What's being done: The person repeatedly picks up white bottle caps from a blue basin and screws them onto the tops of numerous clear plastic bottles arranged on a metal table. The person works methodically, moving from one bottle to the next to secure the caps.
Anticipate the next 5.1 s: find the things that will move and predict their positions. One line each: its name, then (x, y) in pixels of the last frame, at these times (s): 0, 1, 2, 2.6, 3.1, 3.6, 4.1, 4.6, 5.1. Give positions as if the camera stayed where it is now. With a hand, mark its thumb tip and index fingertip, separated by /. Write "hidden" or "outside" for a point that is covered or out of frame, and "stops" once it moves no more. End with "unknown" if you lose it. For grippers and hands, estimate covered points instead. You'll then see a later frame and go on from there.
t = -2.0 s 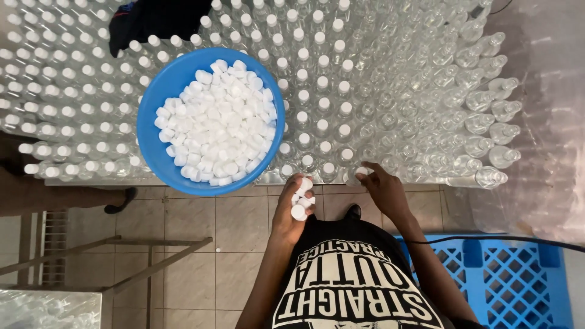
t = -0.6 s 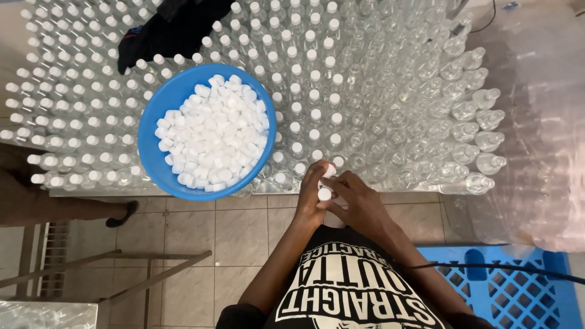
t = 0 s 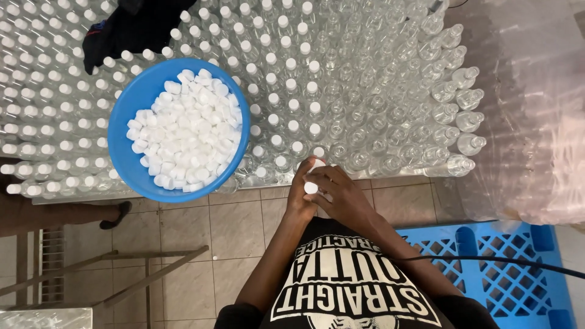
handful of white bottle caps: (314, 180) (302, 177) (324, 190) (324, 193) (298, 189) (281, 201) (292, 194) (307, 194) (328, 201)
white bottle cap: hidden hidden (336, 171) (344, 165) (344, 147) (344, 143) (344, 144) (344, 141) (343, 149)
left hand: (313, 160)/(315, 159) (299, 157)/(303, 154) (330, 170)/(331, 166) (327, 175)/(327, 174) (296, 171)/(296, 173) (280, 183)/(278, 180) (291, 174)/(288, 173) (310, 174)/(306, 172) (335, 180)/(333, 179)
right hand: (307, 195)/(302, 176) (359, 152)/(359, 151) (337, 174)/(338, 154) (351, 167)/(343, 157) (343, 153)/(336, 139) (337, 150)/(339, 143) (339, 147)/(336, 145) (336, 148)/(339, 139) (340, 192)/(331, 174)

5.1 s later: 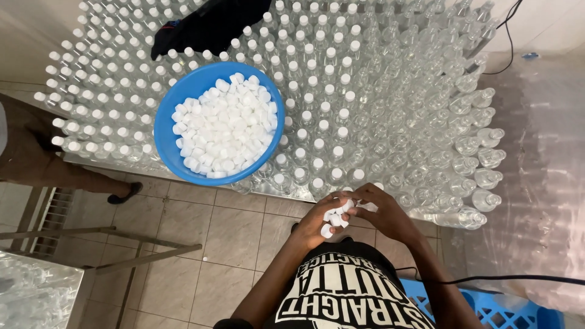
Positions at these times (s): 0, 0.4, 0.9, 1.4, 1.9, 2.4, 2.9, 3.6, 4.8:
handful of white bottle caps: (335, 218) (335, 218) (328, 216) (331, 218) (335, 217) (343, 222) (343, 224) (332, 218) (357, 222)
white bottle cap: hidden (386, 191) (411, 198) (411, 200) (405, 201) (402, 201) (412, 199) stops
left hand: (347, 199)/(345, 198) (345, 199)/(342, 198) (335, 196)/(332, 197) (340, 199)/(337, 200) (344, 198)/(341, 198) (356, 202)/(354, 200) (363, 211)/(352, 210) (338, 196)/(336, 201) (364, 202)/(371, 194)
right hand: (348, 211)/(344, 193) (386, 195)/(388, 181) (406, 199)/(412, 193) (407, 193)/(410, 194) (409, 194)/(405, 193) (398, 200)/(399, 193) (350, 227)/(355, 211) (393, 181)/(396, 170) (395, 175)/(395, 166)

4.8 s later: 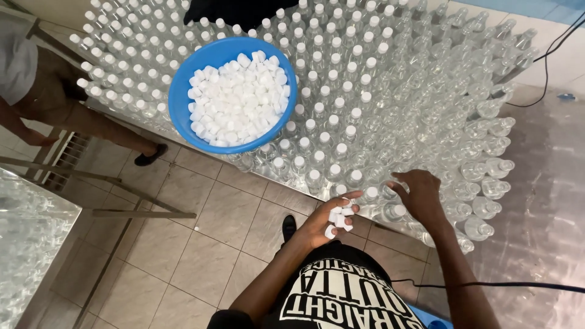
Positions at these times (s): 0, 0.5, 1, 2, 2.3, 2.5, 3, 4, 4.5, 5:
handful of white bottle caps: (339, 219) (355, 246) (332, 218) (327, 188) (340, 187) (343, 182) (349, 183) (326, 187) (328, 188) (331, 186)
left hand: (350, 202)/(360, 195) (375, 225)/(381, 232) (343, 196)/(356, 194) (333, 166)/(342, 167) (348, 165)/(355, 166) (347, 160)/(351, 160) (352, 161)/(350, 164) (328, 167)/(326, 169) (331, 166)/(329, 168) (335, 165)/(333, 167)
right hand: (388, 183)/(391, 176) (371, 233)/(365, 220) (373, 179)/(377, 168) (373, 171)/(374, 173) (375, 173)/(372, 172) (375, 169)/(375, 162) (359, 185)/(360, 165) (361, 165)/(363, 152) (359, 156)/(357, 157) (362, 156)/(359, 155)

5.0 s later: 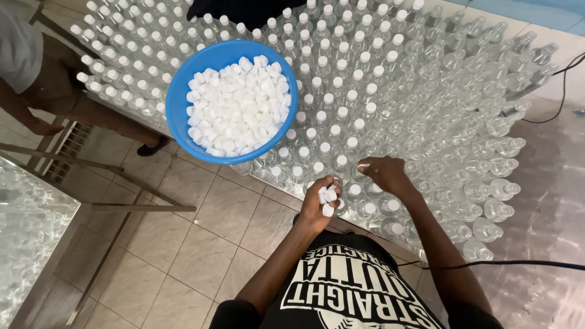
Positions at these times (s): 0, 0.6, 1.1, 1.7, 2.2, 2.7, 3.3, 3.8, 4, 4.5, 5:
handful of white bottle caps: (328, 199) (333, 187) (316, 187) (316, 194) (319, 195) (327, 192) (340, 200) (336, 202) (332, 201) (324, 198) (326, 200)
white bottle cap: hidden (338, 197) (351, 203) (400, 184) (401, 183) (399, 183) (402, 187) stops
white bottle cap: hidden hidden hidden hidden hidden hidden (352, 196) (357, 191) (388, 166) stops
left hand: (333, 178)/(331, 180) (329, 167)/(327, 169) (314, 171)/(313, 171) (315, 178)/(314, 180) (319, 180)/(318, 180) (328, 179)/(328, 180) (351, 191)/(342, 190) (350, 185)/(342, 188) (338, 182)/(333, 188) (330, 183)/(326, 185) (332, 185)/(329, 188)
right hand: (362, 168)/(359, 166) (334, 195)/(344, 177) (348, 213)/(350, 196) (391, 191)/(399, 179) (397, 181)/(397, 180) (397, 182)/(396, 180) (352, 207)/(353, 189) (351, 198)/(355, 182) (383, 170)/(387, 155) (383, 164)/(383, 161) (382, 164)/(381, 163)

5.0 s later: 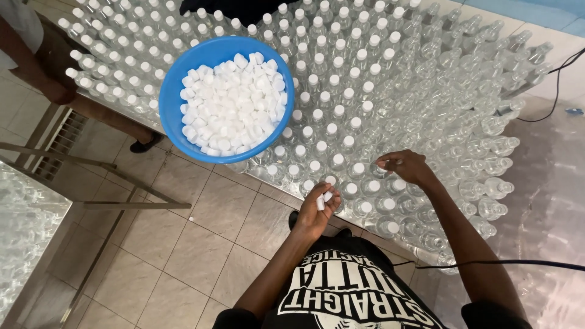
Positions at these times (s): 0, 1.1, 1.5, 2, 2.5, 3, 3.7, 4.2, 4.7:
handful of white bottle caps: (324, 199) (344, 209) (340, 210) (288, 191) (258, 200) (257, 204) (293, 181) (327, 200) (312, 196)
white bottle cap: hidden (346, 197) (348, 199) (403, 159) (370, 152) (367, 151) (365, 149) (369, 152) (369, 152)
white bottle cap: hidden hidden hidden hidden hidden hidden hidden (341, 199) (369, 168)
left hand: (329, 185)/(326, 187) (338, 179)/(358, 200) (341, 183)/(358, 190) (292, 183)/(295, 170) (264, 201)/(268, 193) (265, 202)/(263, 198) (293, 183)/(298, 166) (340, 198)/(343, 193) (320, 203)/(327, 187)
right hand: (380, 163)/(378, 162) (352, 204)/(344, 193) (348, 207)/(342, 195) (398, 168)/(399, 152) (366, 157)/(365, 146) (364, 148)/(363, 149) (364, 148)/(363, 146) (342, 208)/(334, 195) (366, 178)/(366, 159)

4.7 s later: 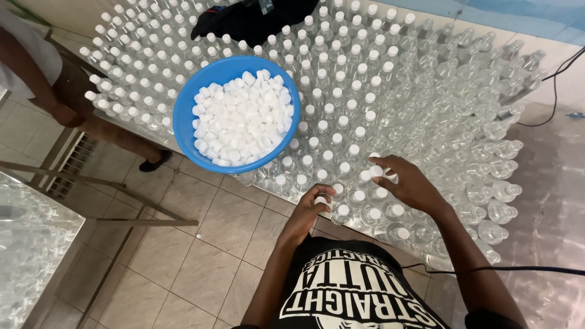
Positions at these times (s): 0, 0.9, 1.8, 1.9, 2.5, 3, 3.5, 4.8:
handful of white bottle caps: (321, 201) (321, 197) (299, 192) (300, 190) (318, 184) hidden hidden hidden
white bottle cap: (376, 171) (399, 162) (379, 138) stops
white bottle cap: hidden hidden hidden hidden hidden (341, 188) (394, 160) (393, 152)
left hand: (329, 207)/(335, 191) (330, 193)/(328, 190) (306, 186)/(307, 185) (309, 185)/(310, 183) (318, 184)/(324, 172) (339, 193)/(332, 171) (350, 196)/(348, 174) (220, 133)/(208, 117)
right hand: (373, 181)/(371, 162) (395, 170)/(396, 151) (376, 138)/(379, 135) (376, 138)/(377, 135) (377, 138)/(373, 135) (359, 188)/(353, 164) (390, 166)/(390, 154) (391, 154)/(385, 152)

